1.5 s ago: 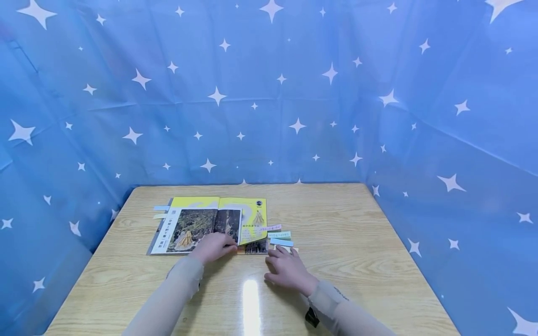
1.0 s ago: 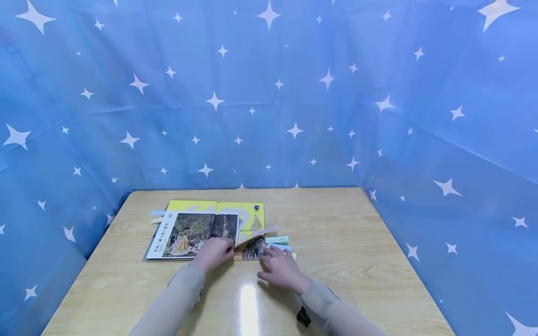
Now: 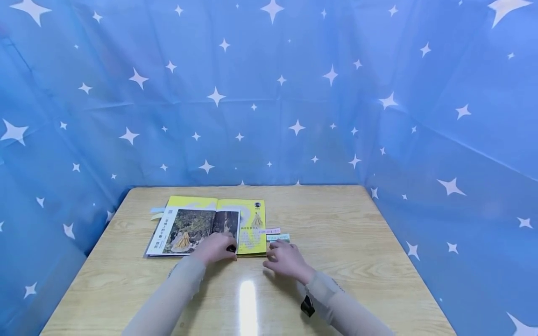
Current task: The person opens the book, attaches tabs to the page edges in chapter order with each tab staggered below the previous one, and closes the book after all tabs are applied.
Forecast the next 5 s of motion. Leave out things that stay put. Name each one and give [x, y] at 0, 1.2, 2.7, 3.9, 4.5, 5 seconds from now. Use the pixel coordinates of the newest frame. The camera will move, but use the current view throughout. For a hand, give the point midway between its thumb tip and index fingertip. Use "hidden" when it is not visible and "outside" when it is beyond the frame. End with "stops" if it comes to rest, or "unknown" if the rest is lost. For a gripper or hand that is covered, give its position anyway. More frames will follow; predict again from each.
left hand: [244, 255] [250, 250] [228, 233] [187, 255] [225, 235] [223, 235]
right hand: [271, 262] [268, 262] [241, 264] unknown

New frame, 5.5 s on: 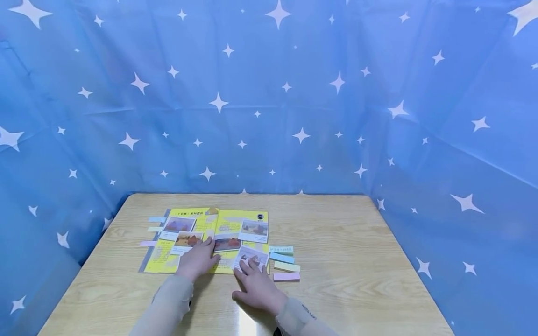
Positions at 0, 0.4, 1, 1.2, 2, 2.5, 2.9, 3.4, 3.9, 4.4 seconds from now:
left hand: [224, 248] [220, 249] [211, 245] [211, 246] [212, 245] [212, 244] [212, 245] [210, 247] [212, 247] [216, 247]

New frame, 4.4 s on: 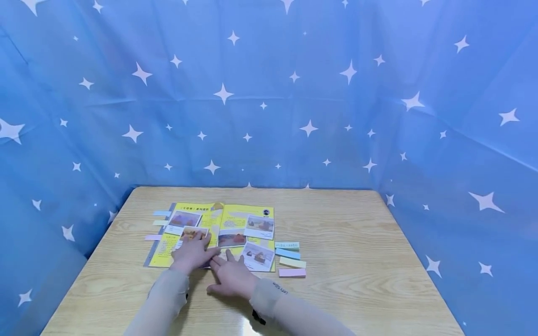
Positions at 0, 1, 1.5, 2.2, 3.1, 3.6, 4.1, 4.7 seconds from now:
left hand: [220, 242] [226, 243] [225, 241] [229, 241] [249, 244] [266, 242] [282, 239] [281, 243]
right hand: [213, 276] [249, 268] [297, 240] [306, 245] [307, 245] [310, 240] [299, 240] [294, 243]

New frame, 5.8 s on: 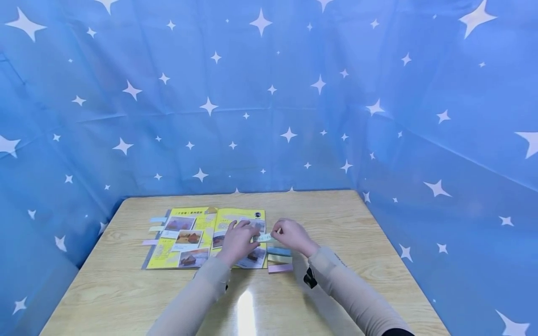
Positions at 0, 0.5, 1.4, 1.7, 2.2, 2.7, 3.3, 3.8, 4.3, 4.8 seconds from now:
green sticky tab with writing: [266, 237] [265, 236] [264, 236] [265, 236] [264, 233] [276, 228] [280, 232] [277, 239] [270, 249] [268, 251]
green sticky tab pad: [266, 239] [264, 239] [264, 239] [265, 240] [261, 240] [274, 252] [283, 278] [282, 273] stops
left hand: [266, 241] [265, 241] [264, 242] [264, 241] [260, 242] [273, 254] [278, 279] [270, 266] [265, 256] [269, 263]
right hand: [278, 235] [277, 234] [278, 235] [277, 235] [281, 233] [293, 226] [295, 231] [293, 238] [290, 250] [287, 253]

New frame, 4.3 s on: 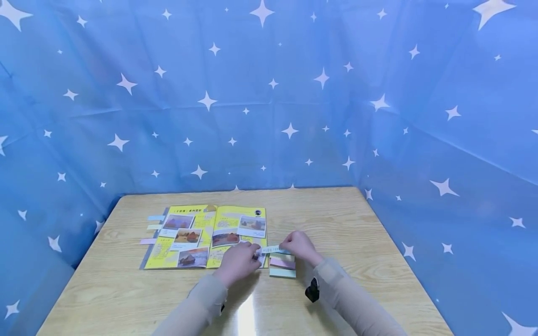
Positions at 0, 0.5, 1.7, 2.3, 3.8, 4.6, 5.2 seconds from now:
left hand: [266, 256] [270, 263] [271, 266] [270, 262] [267, 250] stops
right hand: [291, 250] [288, 254] [287, 254] [275, 267] [267, 268] [268, 265] [264, 271]

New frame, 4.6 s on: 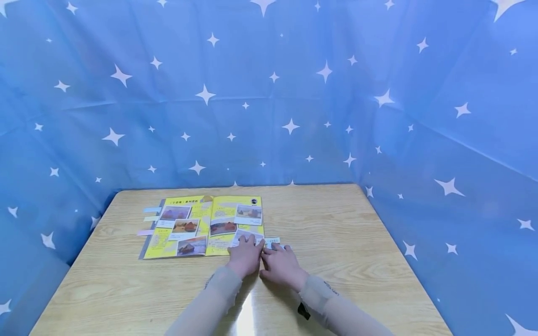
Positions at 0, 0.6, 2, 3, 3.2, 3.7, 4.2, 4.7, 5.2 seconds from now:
right hand: [267, 264] [263, 270] [265, 272] [268, 272] [269, 274] [265, 282] [269, 281] [265, 273] [265, 271]

